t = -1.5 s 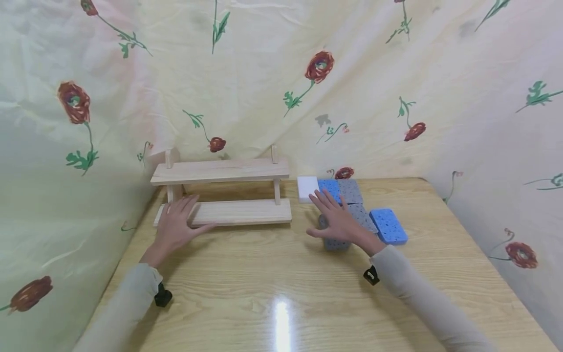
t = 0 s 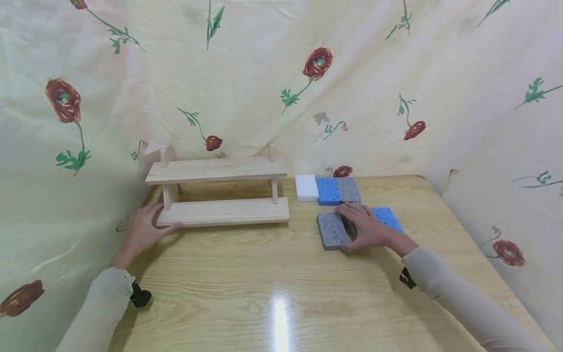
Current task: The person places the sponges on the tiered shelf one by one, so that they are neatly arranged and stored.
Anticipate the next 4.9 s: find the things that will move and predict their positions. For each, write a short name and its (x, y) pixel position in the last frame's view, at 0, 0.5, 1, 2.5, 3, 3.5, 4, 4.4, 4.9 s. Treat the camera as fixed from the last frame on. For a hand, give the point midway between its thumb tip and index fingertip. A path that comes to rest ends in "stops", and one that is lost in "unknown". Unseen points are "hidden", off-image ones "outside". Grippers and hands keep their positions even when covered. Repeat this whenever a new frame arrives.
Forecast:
gray speckled sponge: (332, 230) (332, 230) (331, 230) (330, 228) (329, 220) (323, 200) (313, 185) (297, 177) (269, 167)
right hand: (347, 228) (349, 229) (348, 230) (348, 227) (346, 219) (341, 199) (332, 183) (317, 178) (290, 169)

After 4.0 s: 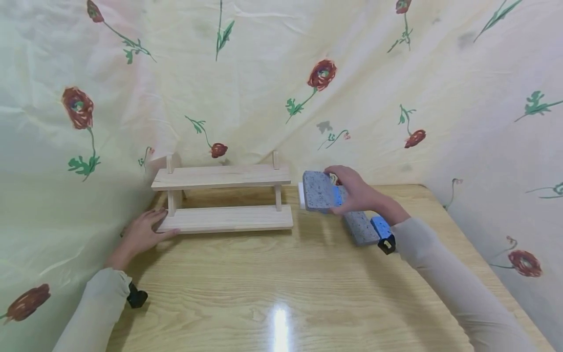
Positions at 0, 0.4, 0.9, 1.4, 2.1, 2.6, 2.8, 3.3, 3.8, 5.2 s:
gray speckled sponge: (318, 191) (304, 183) (277, 174) (252, 167) (227, 165) (210, 165) (204, 165) (200, 168) (197, 173) (194, 174)
right hand: (335, 190) (320, 184) (294, 176) (269, 170) (244, 167) (226, 166) (222, 165) (217, 167) (215, 173) (210, 173)

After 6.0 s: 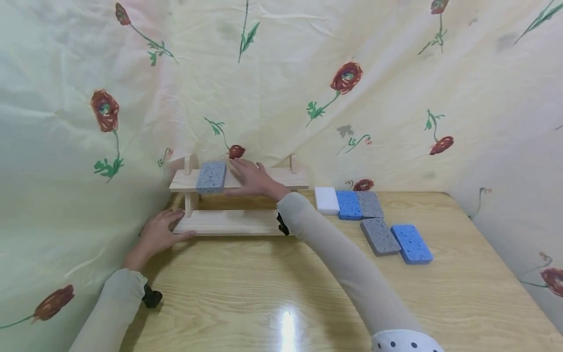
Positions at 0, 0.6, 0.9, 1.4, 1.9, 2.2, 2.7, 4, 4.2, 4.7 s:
right hand: (236, 176) (255, 184) (271, 189) (304, 195) (337, 200) (353, 207) (377, 223) (391, 236) stops

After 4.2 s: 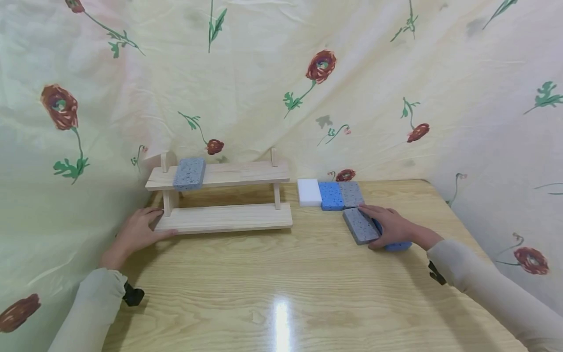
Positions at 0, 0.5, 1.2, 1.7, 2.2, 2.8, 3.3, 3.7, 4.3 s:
gray speckled sponge: (361, 225) (361, 228) (360, 227) (360, 227) (354, 229) (350, 227) (343, 219) (335, 214) (321, 211)
right hand: (373, 226) (374, 227) (375, 227) (374, 227) (369, 228) (366, 226) (359, 218) (351, 213) (340, 210)

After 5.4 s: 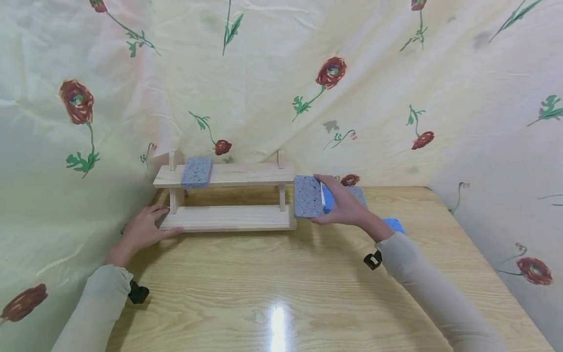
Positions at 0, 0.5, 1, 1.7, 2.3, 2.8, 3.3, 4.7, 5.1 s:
gray speckled sponge: (308, 197) (290, 188) (271, 181) (254, 172) (238, 166) (231, 167) (226, 168) stops
right hand: (322, 197) (304, 188) (286, 180) (268, 171) (252, 166) (246, 167) (241, 167) stops

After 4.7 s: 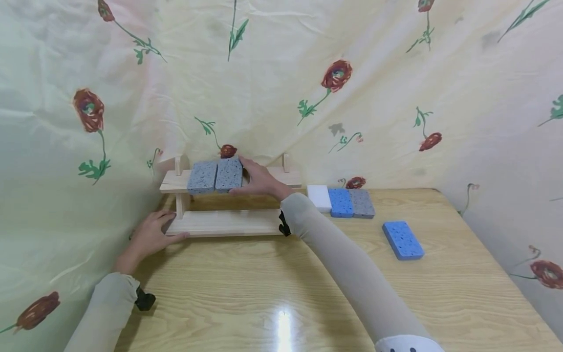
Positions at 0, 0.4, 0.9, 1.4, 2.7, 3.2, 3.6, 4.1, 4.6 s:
right hand: (242, 173) (243, 173) (243, 173) (243, 174) (251, 176) (266, 182) (283, 191) (311, 202) (347, 211)

